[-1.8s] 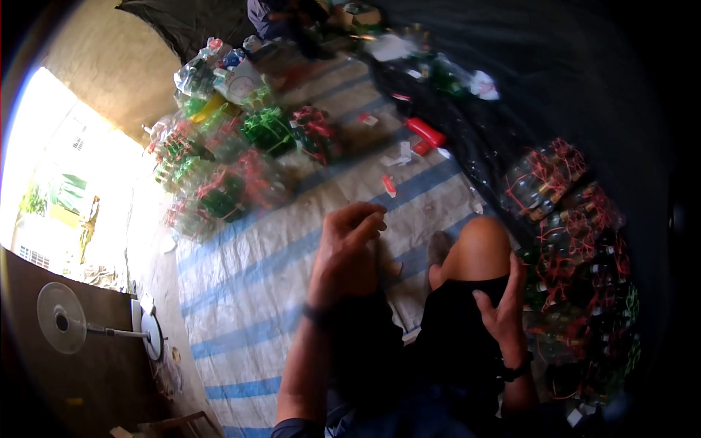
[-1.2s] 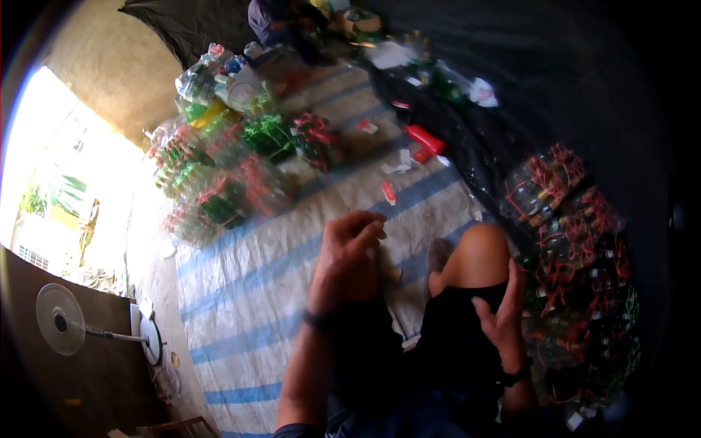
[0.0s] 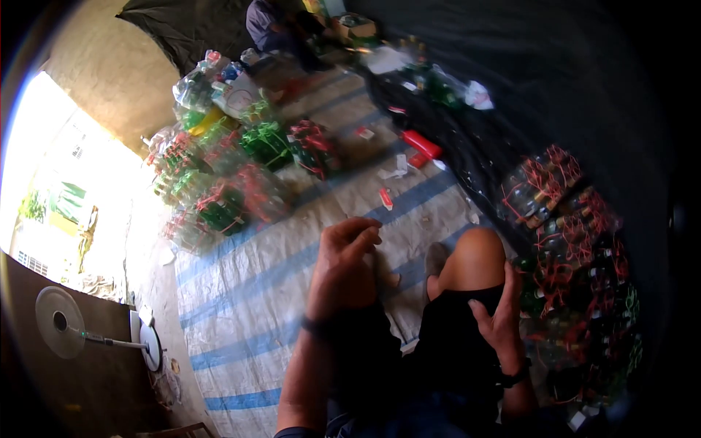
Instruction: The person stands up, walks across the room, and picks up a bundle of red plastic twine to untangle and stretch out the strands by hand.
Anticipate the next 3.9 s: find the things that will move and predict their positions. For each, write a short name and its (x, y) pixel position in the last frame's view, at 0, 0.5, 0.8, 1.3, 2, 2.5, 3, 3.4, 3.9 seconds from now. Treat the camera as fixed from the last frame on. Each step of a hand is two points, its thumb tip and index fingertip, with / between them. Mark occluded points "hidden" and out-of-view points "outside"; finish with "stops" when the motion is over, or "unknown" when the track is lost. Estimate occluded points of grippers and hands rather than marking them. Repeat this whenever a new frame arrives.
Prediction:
left hand: (386, 271)/(380, 231) (376, 244)/(380, 231) (386, 275)/(378, 230) (384, 271)/(376, 232) (383, 269)/(378, 233) (380, 270)/(374, 237) (382, 271)/(376, 235) (376, 255)/(377, 228) (380, 240)/(378, 226)

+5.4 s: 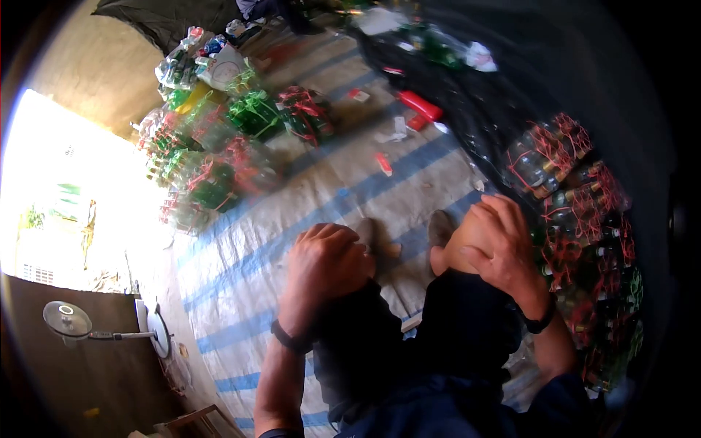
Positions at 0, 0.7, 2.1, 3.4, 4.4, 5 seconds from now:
left hand: (362, 252)/(355, 247) (356, 244)/(351, 238) (340, 259)/(332, 250) (297, 281)/(288, 271) stops
right hand: (473, 244)/(480, 203) (474, 243)/(477, 204) (448, 244)/(446, 209) (432, 237)/(423, 215) stops

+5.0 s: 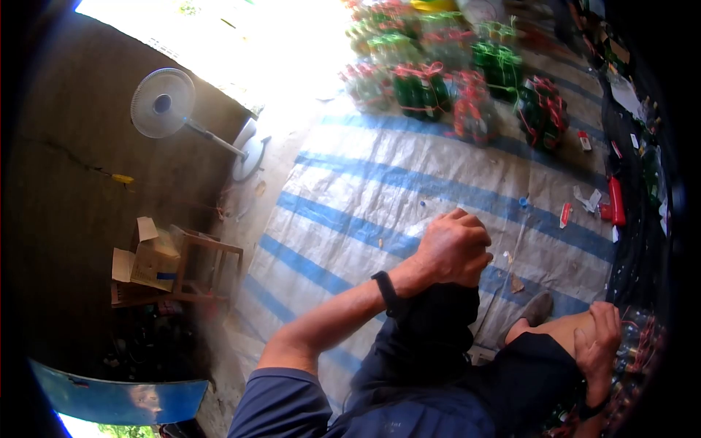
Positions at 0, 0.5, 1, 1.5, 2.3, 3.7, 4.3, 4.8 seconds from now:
left hand: (483, 254)/(484, 240) (481, 254)/(483, 239) (473, 247)/(476, 235) (489, 227)/(492, 221) (477, 306)/(470, 303) (386, 398)/(393, 397) (280, 311)/(293, 318) (311, 281)/(317, 288)
right hand: (582, 330)/(595, 307) (584, 333)/(595, 308) (585, 335)/(589, 322) (597, 290)/(594, 285) (572, 294)/(568, 290) (600, 141)/(605, 149) (502, 99)/(509, 120) (482, 82)/(491, 100)

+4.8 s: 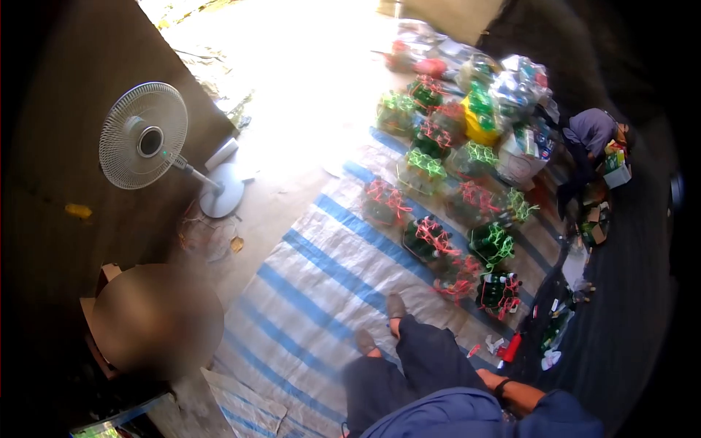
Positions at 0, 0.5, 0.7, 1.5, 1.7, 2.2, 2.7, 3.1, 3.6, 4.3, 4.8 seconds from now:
left hand: (352, 419)/(349, 417) (350, 414)/(349, 413) (348, 416)/(347, 415) (355, 424)/(356, 424) (361, 427)/(363, 426) (386, 428)/(388, 427) (380, 434)/(382, 431) outside/(382, 435) (367, 436)/(368, 431) (351, 437)/(356, 432) outside
right hand: (467, 381)/(465, 378) (466, 380)/(462, 376) (466, 381)/(462, 379) (463, 349)/(463, 348) (464, 345)/(464, 344) (477, 331)/(478, 331) (452, 345)/(454, 345) (416, 349)/(415, 351) (393, 322)/(397, 323) (346, 328)/(350, 326) (305, 348)/(312, 348)

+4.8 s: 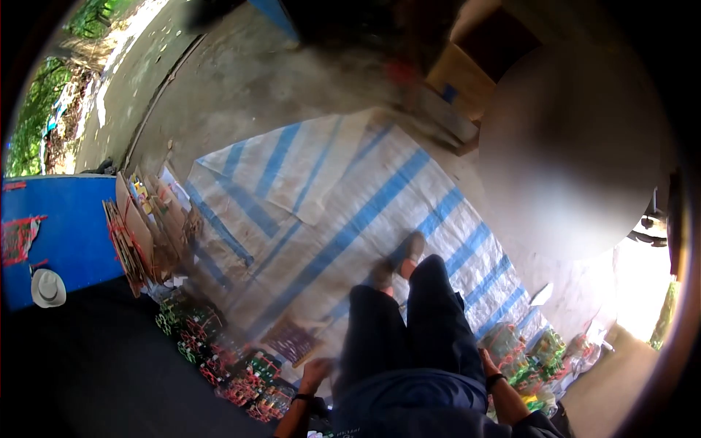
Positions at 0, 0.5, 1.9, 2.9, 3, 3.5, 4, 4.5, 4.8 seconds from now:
bundle of red plastic twine: (401, 72) (401, 72) (401, 72) (401, 72) (401, 72) (401, 72) (401, 72) (419, 85) (406, 79)
left hand: (330, 358)/(331, 358) (344, 331)/(348, 335) (310, 228)/(313, 228) (258, 192)/(261, 195) (256, 178)/(260, 182) (299, 127)/(297, 124) (319, 123)/(320, 120) (322, 115)/(324, 112) (323, 113)/(324, 110)
right hand: (470, 352)/(465, 352) (490, 284)/(486, 284) (453, 166)/(450, 171) (353, 82)/(360, 90) (352, 87)/(357, 93) (375, 88)/(377, 86) (404, 88)/(405, 82) (429, 95)/(426, 90) (404, 92)/(406, 91)

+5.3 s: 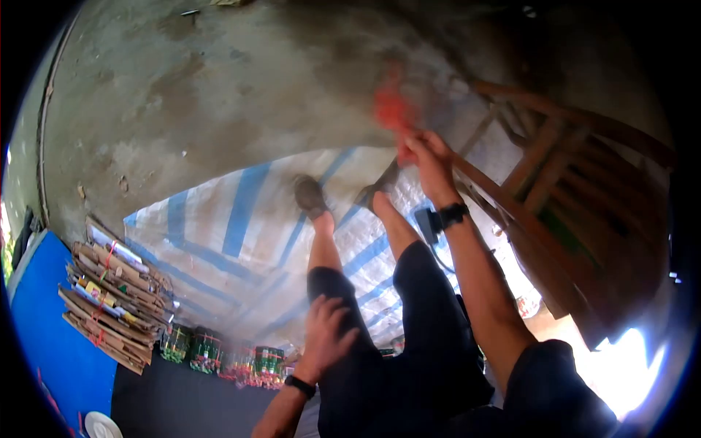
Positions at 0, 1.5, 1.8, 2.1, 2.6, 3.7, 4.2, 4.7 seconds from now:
bundle of red plastic twine: (394, 109) outside outside outside outside (340, 430) (363, 413) (369, 408)
left hand: (354, 327)/(347, 307) (254, 428)/(256, 415) (242, 415)/(241, 399) (238, 412)/(237, 395) (288, 424)/(285, 414) (356, 424)/(353, 421) (388, 411)/(385, 406) (396, 408)/(393, 399)
right hand: (410, 135)/(411, 134) (265, 429)/(259, 406) (257, 430)/(253, 421) outside (384, 436)/(378, 433) (317, 430)/(322, 429) (326, 432)/(334, 432) (336, 430)/(342, 429)

